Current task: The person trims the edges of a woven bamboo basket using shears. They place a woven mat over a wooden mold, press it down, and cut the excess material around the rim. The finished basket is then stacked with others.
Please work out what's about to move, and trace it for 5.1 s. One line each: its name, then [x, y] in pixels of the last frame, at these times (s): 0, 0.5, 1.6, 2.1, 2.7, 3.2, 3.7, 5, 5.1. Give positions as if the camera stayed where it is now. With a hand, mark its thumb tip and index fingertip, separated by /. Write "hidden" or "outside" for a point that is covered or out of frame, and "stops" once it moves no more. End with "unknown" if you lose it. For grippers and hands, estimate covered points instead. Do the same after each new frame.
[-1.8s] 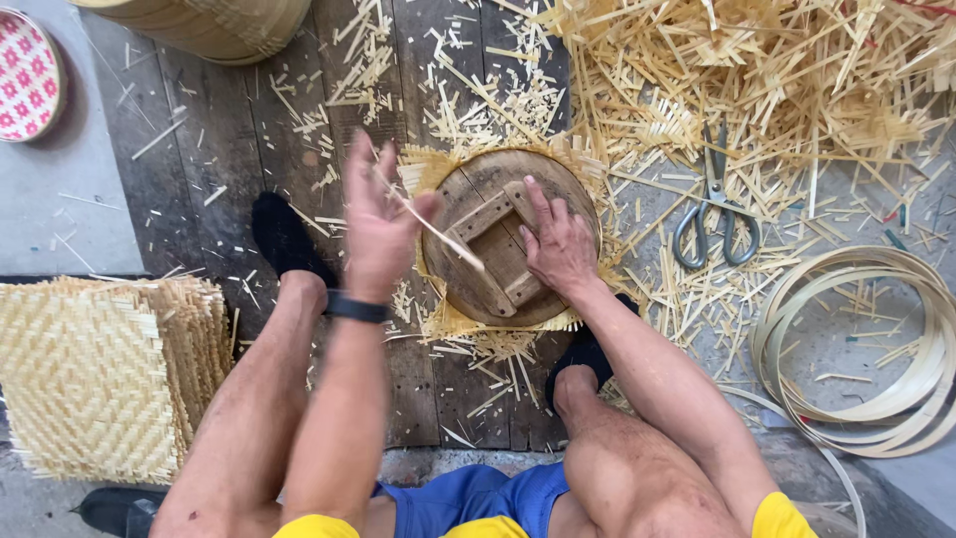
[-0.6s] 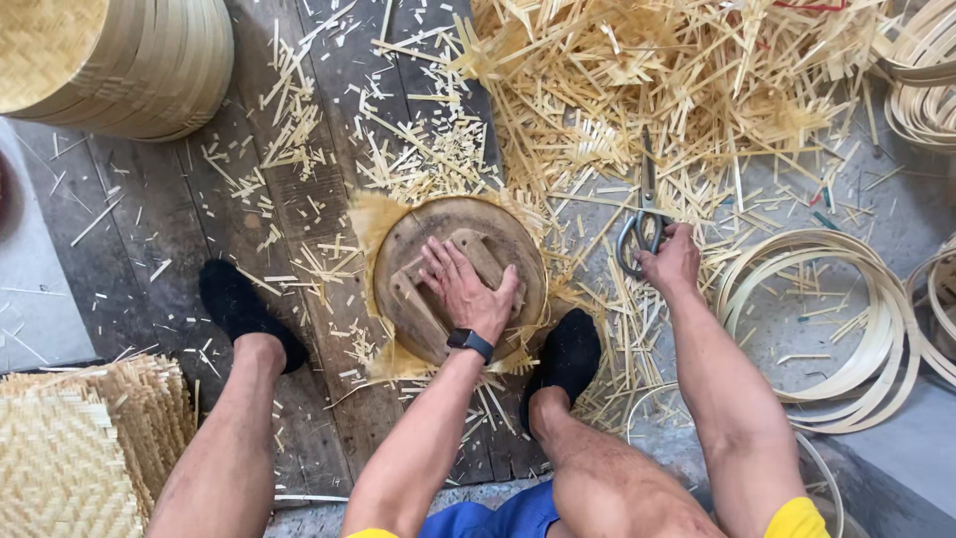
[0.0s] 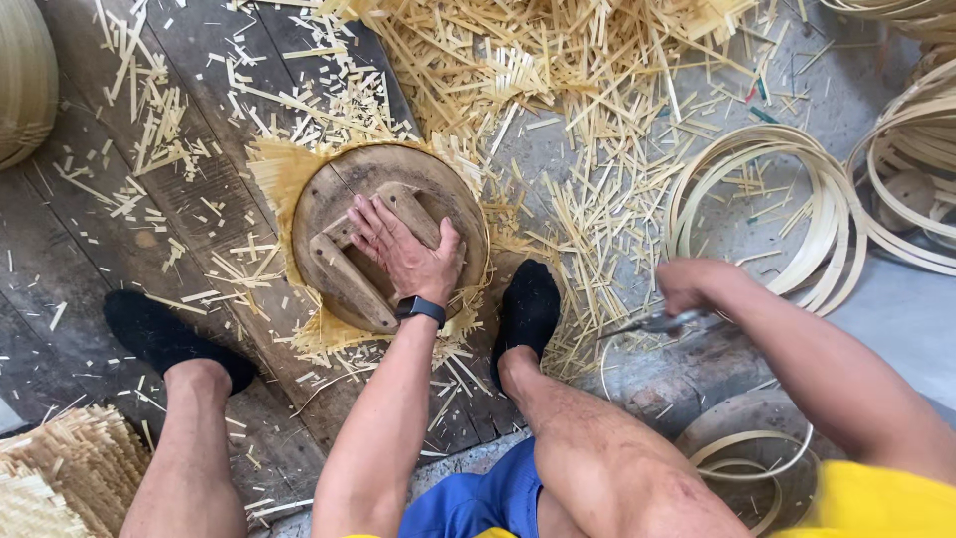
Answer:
large metal shears: [654, 323] [678, 96] [488, 199] [508, 186] [488, 166] [467, 169] [480, 174] stops
round wooden mold: [388, 236] [382, 236] [384, 239] [391, 238] [392, 242] [391, 248] [390, 247] [393, 257] [393, 257]
left hand: [446, 222]/[369, 198] [441, 222]/[365, 199] [448, 236]/[370, 201] [451, 254]/[391, 199] [443, 280]/[413, 212] [430, 302]/[430, 232] [460, 252]/[391, 227] [428, 315]/[412, 249] [428, 316]/[414, 249]
right hand: [673, 315]/[681, 300] [691, 108]/[737, 103] [504, 207]/[531, 197] [517, 184]/[543, 180] [510, 173]/[526, 155] [490, 176]/[516, 157] [501, 190]/[519, 163] [518, 161]/[528, 160] [511, 157]/[515, 150]

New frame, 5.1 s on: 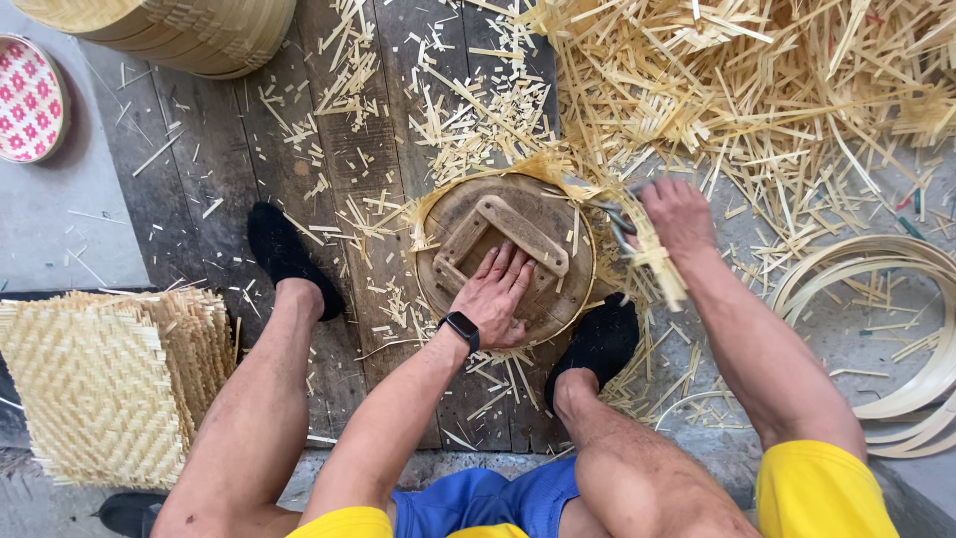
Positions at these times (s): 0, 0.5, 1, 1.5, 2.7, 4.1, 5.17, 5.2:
large metal shears: [612, 209] [604, 205] [589, 201] [587, 201] [569, 207] [699, 125] [719, 187] [719, 187]
round wooden mold: [503, 259] [498, 258] [497, 254] [495, 255] [486, 260] [484, 261] [500, 271] [500, 271]
round woven bamboo basket: [503, 257] [498, 258] [497, 254] [496, 255] [486, 260] [484, 261] [497, 269] [497, 268]
left hand: [517, 323]/[525, 257] [552, 278]/[488, 221] [549, 293]/[513, 224] [536, 310]/[531, 237] [556, 281]/[497, 235] [513, 334]/[508, 267] [541, 194]/[528, 187] [543, 194]/[529, 187]
right hand: [644, 198]/[651, 192] [636, 207]/[645, 203] [622, 235]/[654, 214] [613, 233]/[647, 209] [609, 212]/[616, 202] [673, 168]/[698, 175] [570, 247]/[578, 241] [570, 249]/[579, 244]

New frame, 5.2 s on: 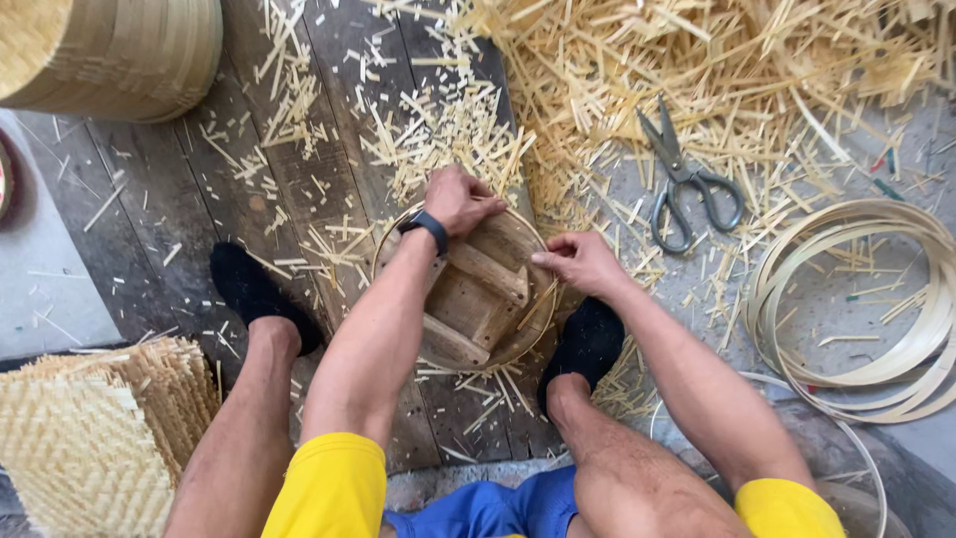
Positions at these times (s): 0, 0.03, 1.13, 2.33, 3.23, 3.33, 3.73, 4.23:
round wooden mold: [469, 287] [469, 287] [464, 287] [470, 250] [473, 246] [520, 257] [485, 271] hidden
round woven bamboo basket: [466, 285] [466, 284] [465, 286] [471, 250] [435, 238] [421, 213] [320, 230] [442, 239]
left hand: [502, 204]/[490, 197] [504, 204]/[490, 197] [378, 259]/[373, 268] [464, 338]/[454, 337] [380, 332]/[367, 281] [353, 303]/[361, 272] [163, 272]/[221, 249] [337, 198]/[332, 222]
right hand: [537, 256]/[547, 248] [538, 258]/[547, 251] [551, 294]/[559, 276] [556, 282]/[564, 277] [496, 280]/[484, 247] [561, 277]/[537, 241] [519, 282]/[501, 251] [562, 297]/[563, 296]

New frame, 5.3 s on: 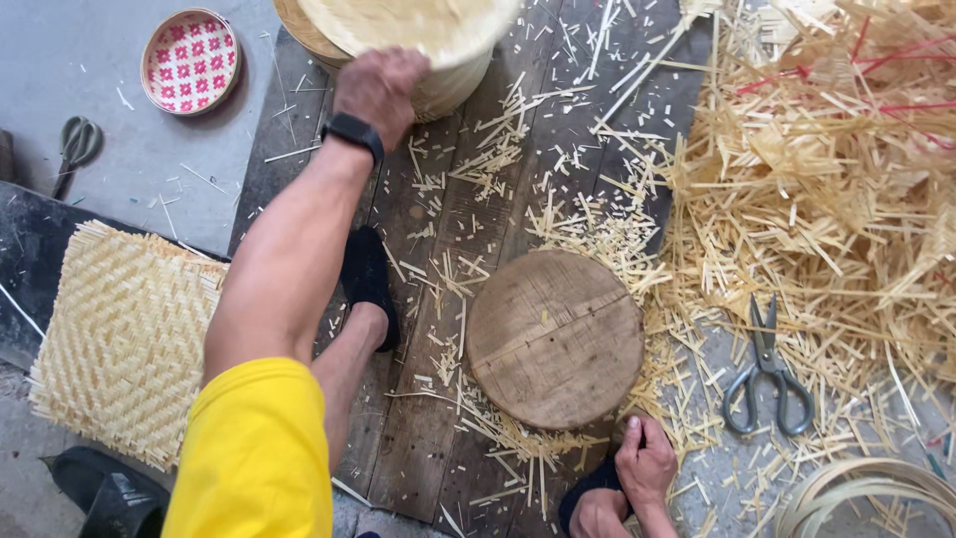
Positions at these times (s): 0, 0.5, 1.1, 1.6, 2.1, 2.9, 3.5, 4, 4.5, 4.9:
round woven bamboo basket: [406, 12] [364, 14] [406, 22] stops
square woven bamboo mat: [127, 341] [127, 341] [127, 341] [153, 337] [177, 308] [538, 337] [574, 334] [636, 370] [575, 331] [548, 305]
square woven bamboo mat: hidden hidden hidden hidden [148, 378] [228, 320] stops
left hand: [392, 73]/[415, 74] [369, 63]/[396, 50] [308, 300]/[249, 249] [238, 366]/[195, 339] [249, 296]/[250, 293] [502, 413]/[520, 392] [488, 320]/[477, 315] [588, 428]/[586, 427] [491, 326]/[481, 319] [481, 318]/[454, 293]
right hand: [635, 421]/[632, 418] [637, 418]/[637, 416] [649, 411]/[649, 410] [651, 413]/[653, 415] [652, 409]/[654, 412] [677, 396]/[647, 388] [624, 384]/[660, 360] [563, 393]/[575, 352] [567, 396]/[581, 351] [812, 514]/[841, 513]

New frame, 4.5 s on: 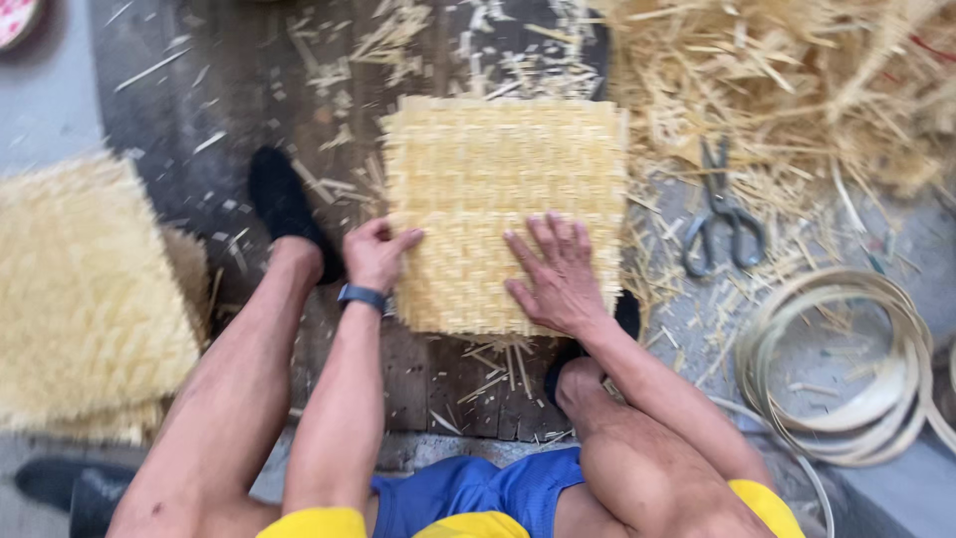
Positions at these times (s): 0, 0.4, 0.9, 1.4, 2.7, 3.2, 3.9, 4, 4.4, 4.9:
square woven bamboo mat: [505, 215] [470, 195] [458, 179] [511, 219] stops
thin bamboo hoop: hidden [757, 480] [762, 515] outside [580, 345] [571, 284] [542, 279] [601, 334] [644, 527] [642, 479]
left hand: [416, 235]/[404, 230] [404, 229]/[368, 209] [396, 220]/[333, 195] [567, 151]/[567, 110] [481, 213]/[461, 247] [433, 185]/[433, 229] [367, 159]/[385, 152] [445, 239]/[455, 210] [533, 273]/[584, 323] [530, 249]/[530, 312]
right hand: [510, 284]/[513, 234] [756, 326]/[781, 318] [844, 495]/[841, 484] outside [729, 226]/[756, 274] [795, 209]/[767, 267] [587, 359]/[585, 334] [595, 341]/[591, 305] [559, 348]/[594, 327] [533, 316]/[570, 296]

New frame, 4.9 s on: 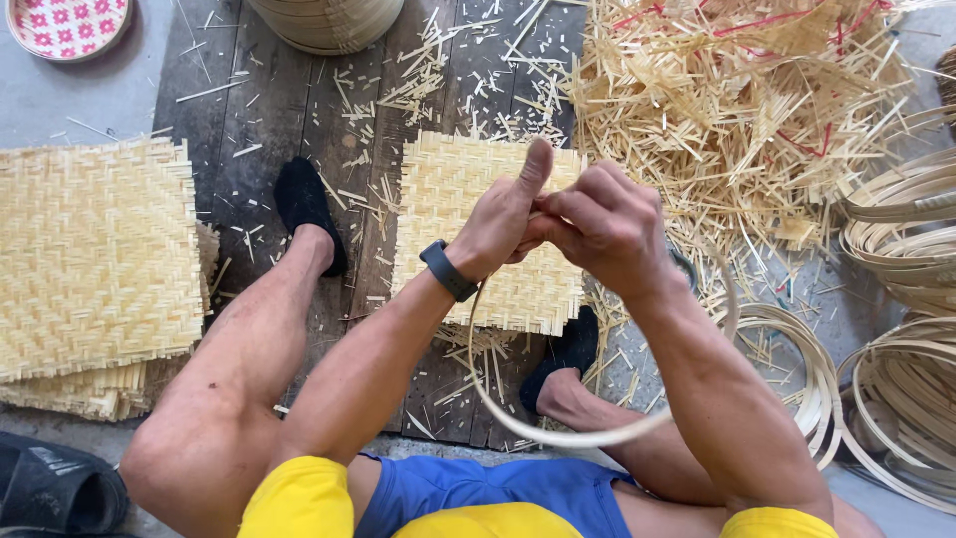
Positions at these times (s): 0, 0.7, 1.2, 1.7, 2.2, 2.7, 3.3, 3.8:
thin bamboo hoop: [602, 321] [548, 180] [535, 226] [523, 254] [479, 213] [471, 226] [472, 232] [470, 242]
left hand: [530, 155]/[519, 228] [402, 133]/[415, 173] [425, 148]/[421, 182] [418, 166]/[413, 195] [393, 199]/[388, 187] [392, 226]/[386, 211] [394, 231]/[386, 221] [391, 242]/[383, 240]
right hand: [524, 218]/[551, 196] [705, 173]/[656, 188] [678, 177]/[672, 226] [630, 185]/[637, 232] [560, 221]/[568, 217] [549, 235]/[553, 230] [550, 238]/[556, 234] [548, 246]/[554, 243]

